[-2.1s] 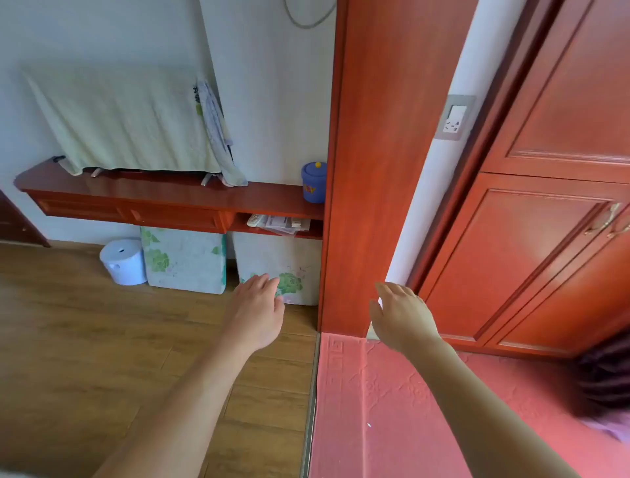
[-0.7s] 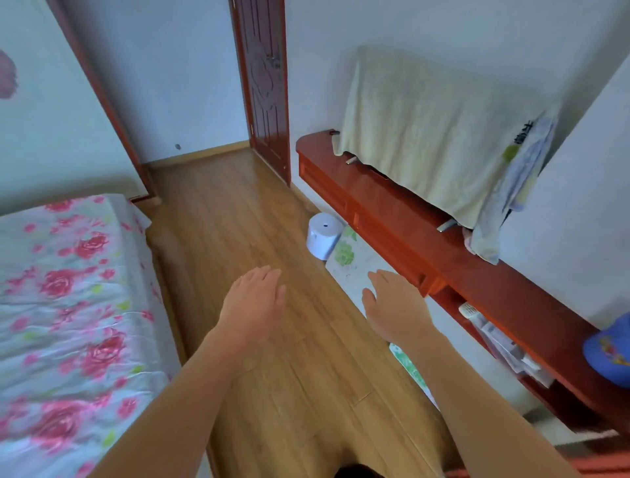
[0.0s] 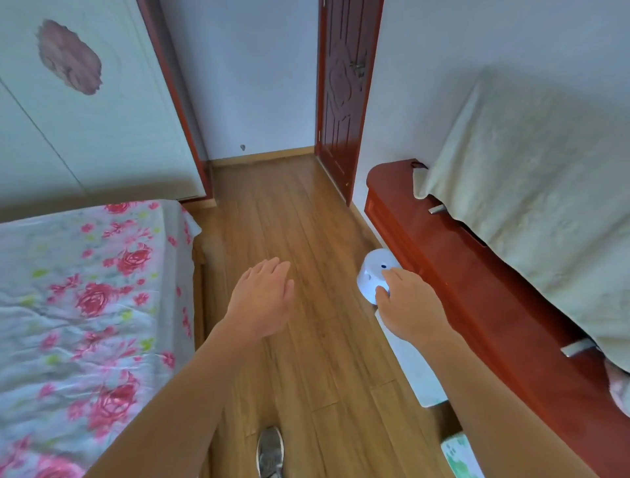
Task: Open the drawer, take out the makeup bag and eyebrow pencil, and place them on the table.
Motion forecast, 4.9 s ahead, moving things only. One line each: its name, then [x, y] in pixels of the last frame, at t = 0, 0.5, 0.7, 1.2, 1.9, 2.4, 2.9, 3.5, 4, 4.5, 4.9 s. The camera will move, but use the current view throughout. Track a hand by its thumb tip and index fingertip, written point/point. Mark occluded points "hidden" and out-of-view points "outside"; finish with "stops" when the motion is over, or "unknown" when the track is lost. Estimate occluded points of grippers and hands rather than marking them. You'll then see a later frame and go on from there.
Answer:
red-fronted wooden drawer: [380, 221] [380, 221] [380, 221] [380, 221] [380, 221] [380, 221] [390, 238] [381, 234] [367, 234] stops
left hand: [291, 276]/[289, 258] [301, 192]/[304, 184] [323, 172]/[326, 165] [367, 150]/[372, 147] [379, 166]/[386, 166] [377, 212]/[372, 215] [380, 223]/[378, 221] [362, 222]/[361, 224] [338, 230]/[333, 227] [333, 226]/[330, 226] [334, 208]/[338, 200]
right hand: [384, 284]/[386, 285] [366, 215]/[370, 222] [377, 192]/[380, 202] [408, 172]/[413, 178] [402, 192]/[407, 199] [395, 226]/[398, 250] [397, 250]/[402, 257] [378, 250]/[381, 255] [353, 257]/[355, 263] [348, 256]/[357, 277] [346, 232]/[364, 248]

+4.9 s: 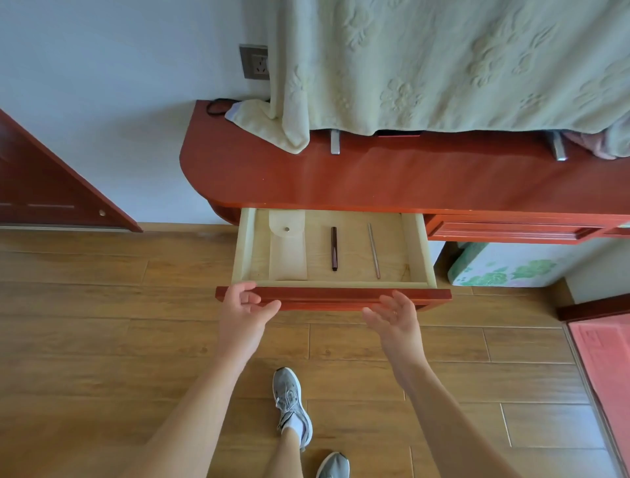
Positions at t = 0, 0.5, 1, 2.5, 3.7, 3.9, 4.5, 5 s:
cream makeup bag: [287, 245] [287, 245] [287, 245] [288, 260] [313, 175] [312, 173] stops
left hand: [279, 300]/[257, 282] [281, 293]/[281, 278] [281, 295]/[281, 284] [301, 252]/[291, 251] [318, 172]/[305, 176] [319, 172]/[299, 171] [340, 238]/[328, 233] [339, 249]/[337, 244]
right hand: [364, 308]/[392, 288] [357, 255]/[378, 234] [349, 204]/[363, 184] [352, 213]/[361, 184] [353, 217]/[362, 182] [353, 217]/[362, 182] [372, 240]/[384, 233] [378, 253]/[377, 247]

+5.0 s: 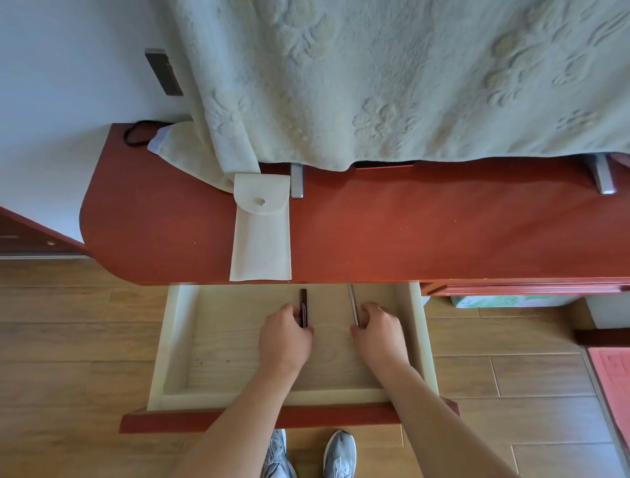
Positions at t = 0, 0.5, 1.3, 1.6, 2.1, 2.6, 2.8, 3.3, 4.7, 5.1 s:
red-fronted wooden drawer: [305, 363] [305, 363] [305, 363] [305, 363] [305, 363] [305, 363] [305, 363] [305, 363] [292, 327] [295, 302]
dark brown eyebrow pencil: [303, 315] [307, 321] [327, 284] [326, 235] [326, 221] stops
thin white makeup pencil: [355, 315] [358, 327] [397, 299] [381, 248] [366, 228] stops
left hand: [307, 325]/[305, 317] [311, 334]/[310, 325] [331, 303]/[332, 293] [332, 241]/[323, 230] [336, 224]/[320, 207] [341, 230]/[319, 211] [347, 256]/[321, 217] [277, 426]/[259, 383] [263, 349]/[202, 267] [261, 309]/[216, 261]
right hand: [360, 327]/[358, 318] [359, 336]/[356, 314] [409, 318]/[401, 312] [390, 261]/[388, 261] [371, 236]/[366, 234] [365, 234]/[373, 224] [356, 256]/[375, 228] [365, 422]/[375, 371] [358, 345]/[395, 268] [360, 305]/[388, 258]

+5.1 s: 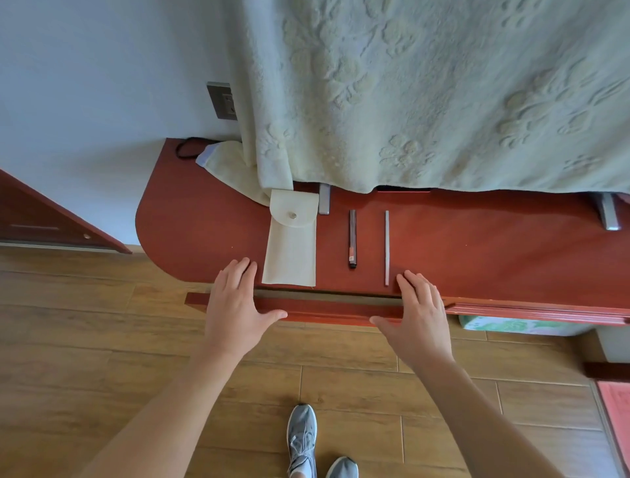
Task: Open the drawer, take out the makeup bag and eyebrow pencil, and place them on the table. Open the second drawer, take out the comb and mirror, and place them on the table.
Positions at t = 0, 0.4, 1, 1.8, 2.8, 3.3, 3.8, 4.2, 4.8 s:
red-fronted wooden drawer: [315, 307] [316, 298] [333, 299] stops
left hand: [285, 311]/[249, 265] [263, 287]/[249, 266] [266, 290]/[251, 267] [392, 289]/[362, 225] outside outside [610, 342]/[567, 323] [549, 329]/[481, 313] [516, 331]/[473, 322]
right hand: [374, 314]/[402, 274] [379, 296]/[402, 280] [379, 298]/[401, 280] [467, 308]/[494, 256] outside outside outside [586, 331]/[581, 320] [574, 335]/[577, 332]

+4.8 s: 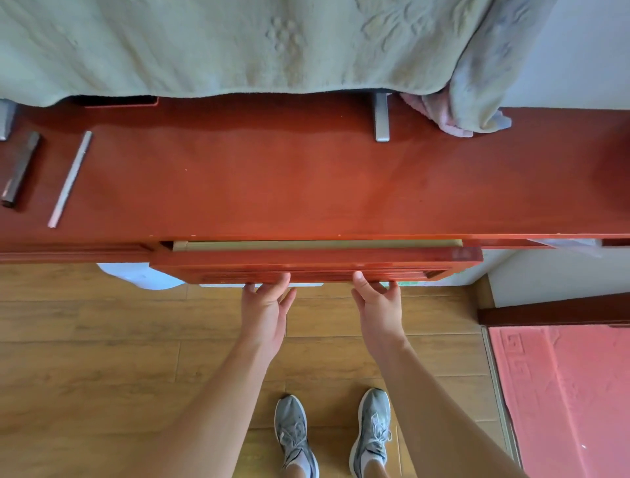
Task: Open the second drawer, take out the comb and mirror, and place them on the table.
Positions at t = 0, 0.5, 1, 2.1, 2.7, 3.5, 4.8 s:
red-fronted wooden drawer: [317, 263] [319, 300] [319, 333] stops
cream comb: hidden [262, 294] [262, 294] [262, 294] [262, 294] [254, 298] [242, 313]
yellow hand mirror: hidden [355, 285] [355, 285] [355, 285] [355, 285] [352, 286] [306, 299]
left hand: [290, 276]/[267, 272] [287, 363]/[255, 348] [285, 430]/[251, 398] [242, 420]/[214, 357] [277, 297]/[250, 281] [251, 308]/[252, 304] [239, 309]/[238, 302]
right hand: [352, 276]/[366, 272] [359, 366]/[371, 353] [361, 423]/[376, 404] [339, 436]/[380, 375] [338, 308]/[358, 300] [341, 320]/[352, 308] [323, 327]/[320, 314]

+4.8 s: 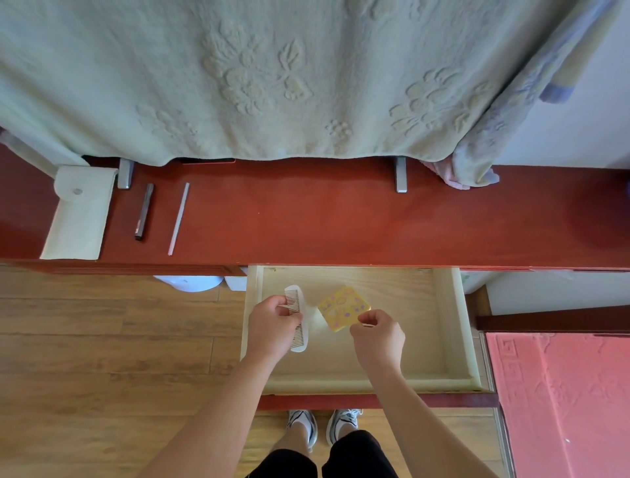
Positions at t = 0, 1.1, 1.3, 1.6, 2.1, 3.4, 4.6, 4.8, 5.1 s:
red-fronted wooden drawer: [359, 340] [359, 340] [359, 340] [359, 340] [359, 340] [359, 340] [354, 296] [354, 291] [354, 280]
cream comb: [297, 318] [341, 234] [344, 228] [344, 222] [339, 223] stops
yellow hand mirror: [345, 309] [386, 214] [384, 209] [378, 210] stops
left hand: [299, 316]/[299, 311] [335, 231]/[343, 216] [339, 224]/[340, 207] [338, 214]/[337, 195] [331, 218]/[334, 205] [357, 377]/[347, 352] [342, 316]/[314, 252] [341, 302]/[312, 247] [336, 284]/[312, 252]
right hand: [359, 330]/[357, 321] [401, 233]/[404, 222] [397, 228]/[399, 218] [381, 232]/[385, 227] [386, 231]/[380, 230] [400, 376]/[403, 359] [395, 312]/[416, 257] [392, 297]/[412, 249] [393, 282]/[409, 254]

